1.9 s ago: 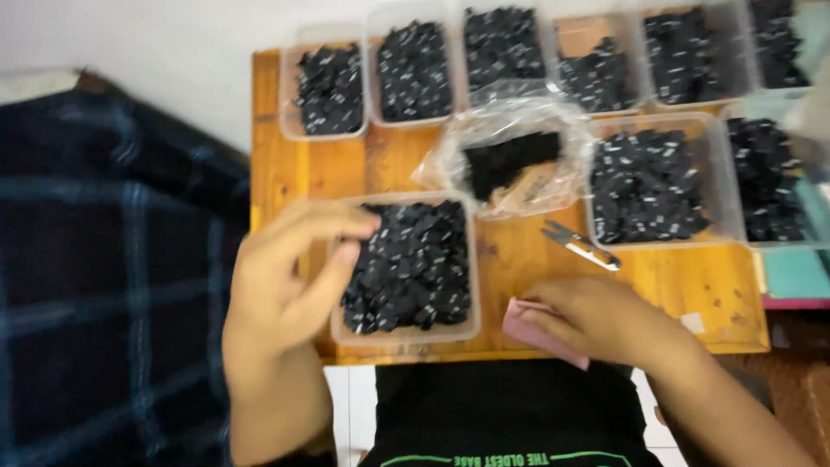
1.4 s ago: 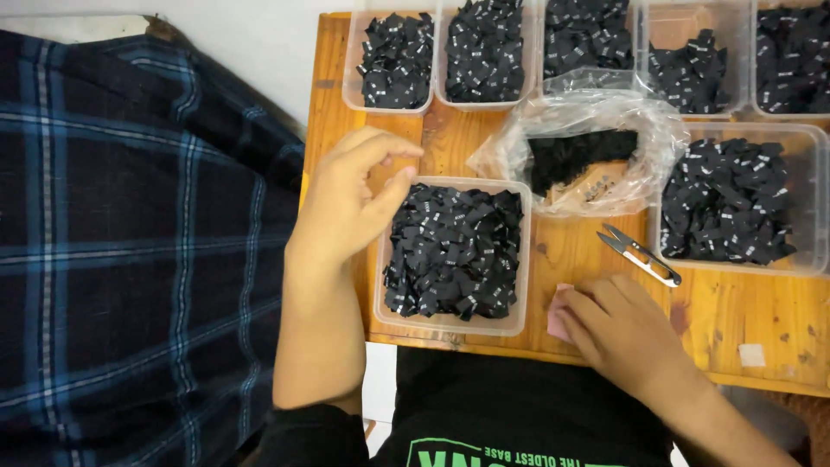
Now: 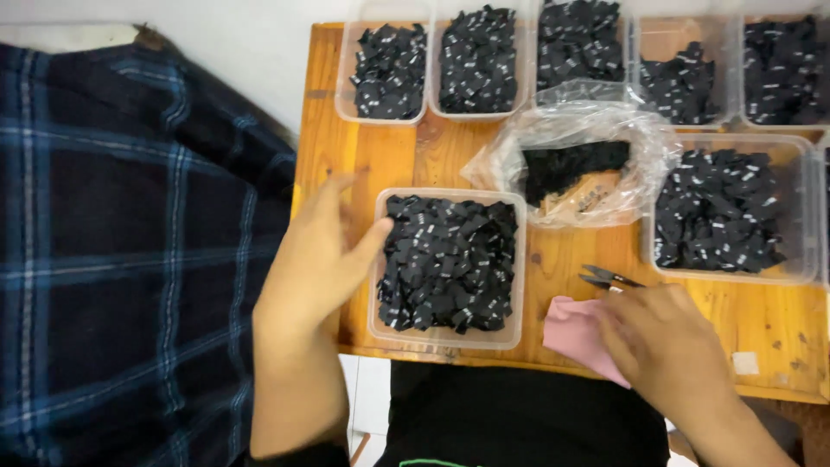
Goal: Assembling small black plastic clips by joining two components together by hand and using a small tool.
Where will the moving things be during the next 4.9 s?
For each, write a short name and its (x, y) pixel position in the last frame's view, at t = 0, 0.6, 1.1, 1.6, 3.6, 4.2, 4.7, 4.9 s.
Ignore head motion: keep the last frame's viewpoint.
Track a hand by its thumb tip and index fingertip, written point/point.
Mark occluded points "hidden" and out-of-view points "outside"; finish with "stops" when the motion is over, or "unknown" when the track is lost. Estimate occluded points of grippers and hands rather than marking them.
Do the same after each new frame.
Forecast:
square clear tub of black labels: (447, 267) (475, 283) (504, 315) (547, 346) (566, 306) stops
pink cloth: (580, 336) (578, 262) (577, 259) (576, 256) hidden hidden hidden hidden
left hand: (388, 226)/(367, 181) (394, 252)/(409, 201) (426, 280)/(449, 224) (472, 302)/(491, 261) (567, 431)/(589, 442) unknown
right hand: (601, 324)/(601, 302) (546, 309)/(537, 277) (574, 276)/(552, 247) (659, 307)/(652, 284) (707, 325)/(700, 310) (668, 307)/(664, 306) (660, 307)/(665, 304) (641, 313)/(650, 300)

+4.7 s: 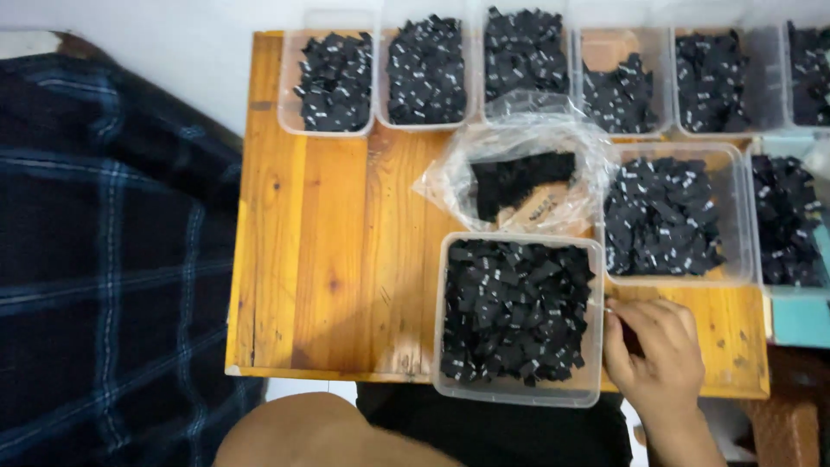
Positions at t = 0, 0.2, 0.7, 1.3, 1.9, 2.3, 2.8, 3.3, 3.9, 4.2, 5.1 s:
thread snips: (608, 307) (608, 307) (608, 307) (615, 322) (660, 217) (577, 192) (587, 188) (584, 191) (540, 218) (528, 215) (519, 215)
small black label: hidden hidden hidden (517, 241) (536, 204) (518, 201) (519, 200) (511, 195) (495, 193) stops
right hand: (607, 310)/(612, 307) (591, 317)/(599, 304) (601, 319)/(612, 309) (610, 343)/(604, 281) (620, 216)/(609, 224) (526, 212)/(531, 207) (538, 200)/(535, 194) (539, 194)/(537, 188) (544, 233)/(526, 233) (533, 228)/(526, 244) (524, 230)/(521, 243)

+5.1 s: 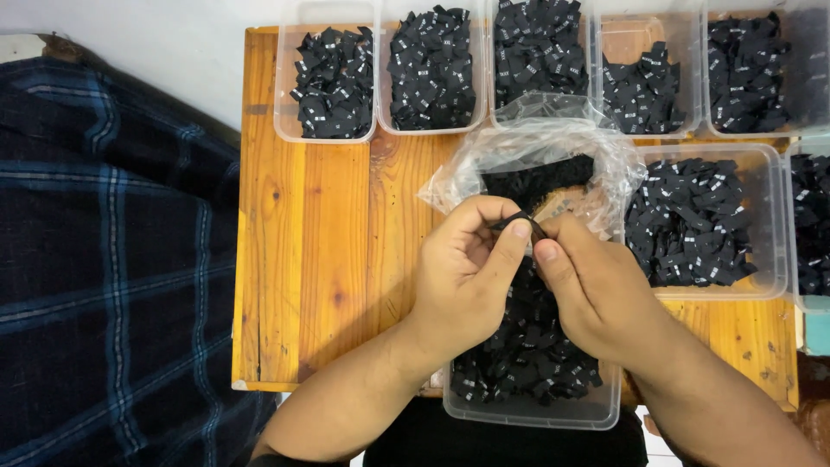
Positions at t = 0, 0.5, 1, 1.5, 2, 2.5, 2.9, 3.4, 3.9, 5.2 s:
thread snips: (538, 231) (538, 230) (534, 229) (601, 235) (652, 200) (638, 219) (617, 230) (625, 222) (573, 220) (562, 228)
small black label: (515, 219) (516, 218) (513, 216) (530, 217) (511, 208) (538, 223) (540, 237) (556, 223) (533, 206) (531, 214)
left hand: (522, 226)/(525, 224) (523, 225)/(526, 224) (520, 216)/(526, 220) (531, 221)/(536, 211) (514, 211)/(504, 212) (550, 234)/(556, 225) (545, 248)/(539, 245) (554, 232)/(557, 217) (529, 214)/(533, 204) (533, 220)/(538, 221)
right hand: (545, 249)/(540, 261) (543, 250)/(538, 256) (546, 235)/(525, 256) (572, 229)/(557, 226) (617, 188)/(619, 174) (586, 216)/(584, 201) (554, 242)/(557, 232) (572, 223)/(573, 221) (584, 229)/(557, 235) (562, 245)/(558, 233)

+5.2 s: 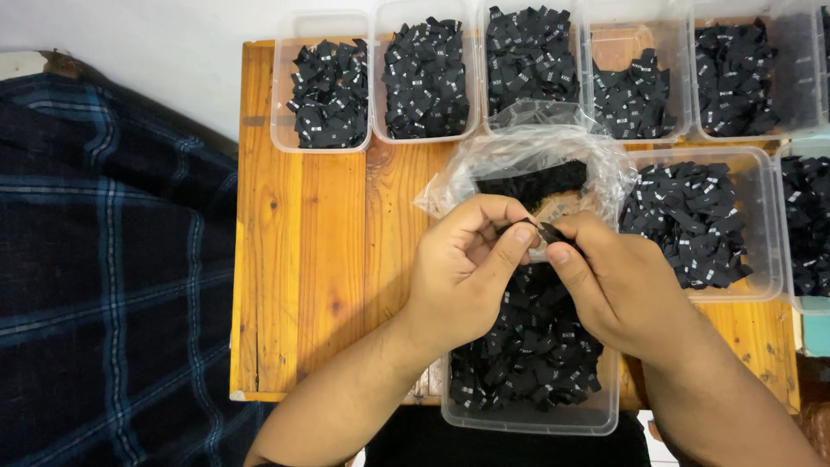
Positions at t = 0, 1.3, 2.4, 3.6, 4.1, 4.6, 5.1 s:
thread snips: (558, 236) (551, 233) (586, 244) (572, 241) stops
left hand: (527, 230)/(532, 230) (529, 231)/(533, 231) (519, 222)/(524, 210) (518, 228)/(522, 220) (523, 233)/(529, 229) (525, 238)/(530, 239) (524, 239)/(529, 240)
right hand: (558, 252)/(554, 241) (558, 251)/(554, 245) (562, 257)/(571, 211) (561, 253)/(572, 229) (560, 254)/(577, 231) (558, 259)/(576, 237) (557, 259)/(575, 239)

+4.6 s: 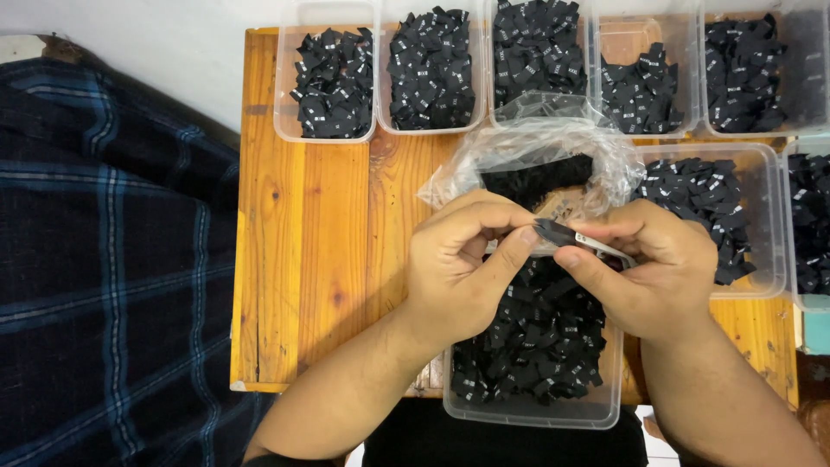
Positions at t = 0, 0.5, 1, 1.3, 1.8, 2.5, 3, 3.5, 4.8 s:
thread snips: (578, 239) (578, 240) (577, 240) (579, 243) (541, 236) (536, 235) (556, 226) (562, 221) (574, 245)
left hand: (532, 229)/(537, 230) (531, 230)/(535, 231) (531, 230)/(534, 234) (531, 233)/(533, 238) (523, 229)/(519, 248) (521, 231)/(516, 246) (528, 233)/(532, 242) (525, 232)/(532, 228) (521, 232)/(528, 227)
right hand: (563, 252)/(581, 230) (561, 252)/(580, 232) (561, 252)/(580, 233) (564, 254)/(581, 237) (556, 249)/(573, 258) (552, 246)/(566, 259) (573, 237)/(585, 251) (575, 238)/(581, 228) (563, 256)/(576, 238)

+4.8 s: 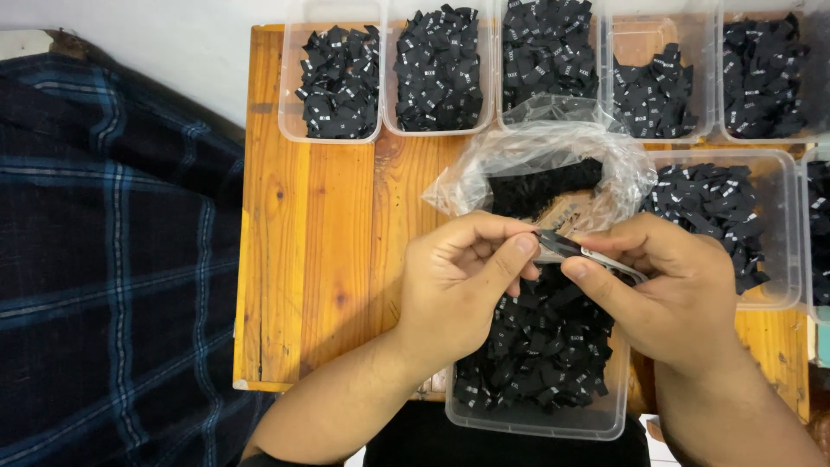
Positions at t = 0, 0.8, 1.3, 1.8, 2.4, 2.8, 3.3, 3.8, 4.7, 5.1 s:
thread snips: (584, 254) (582, 255) (585, 249) (632, 208) (659, 195) (657, 193) (649, 189) (664, 189) (642, 233) (634, 233)
small black label: (536, 235) (535, 237) (533, 232) (484, 189) hidden hidden hidden hidden hidden hidden
left hand: (530, 242)/(537, 237) (529, 243)/(534, 241) (525, 240)/(535, 231) (463, 201)/(483, 169) (348, 118)/(351, 96) (318, 107)/(320, 91) (354, 123)/(363, 114) (469, 296)/(479, 303) (556, 249)/(563, 252) (557, 251)/(564, 251)
right hand: (572, 265)/(585, 247) (571, 263)/(585, 249) (583, 252)/(590, 245) (642, 220)/(643, 213) (671, 217)/(669, 201) (668, 212)/(669, 195) (653, 202)/(668, 189) (657, 214)/(678, 180) (593, 252)/(580, 242) (577, 255)/(576, 245)

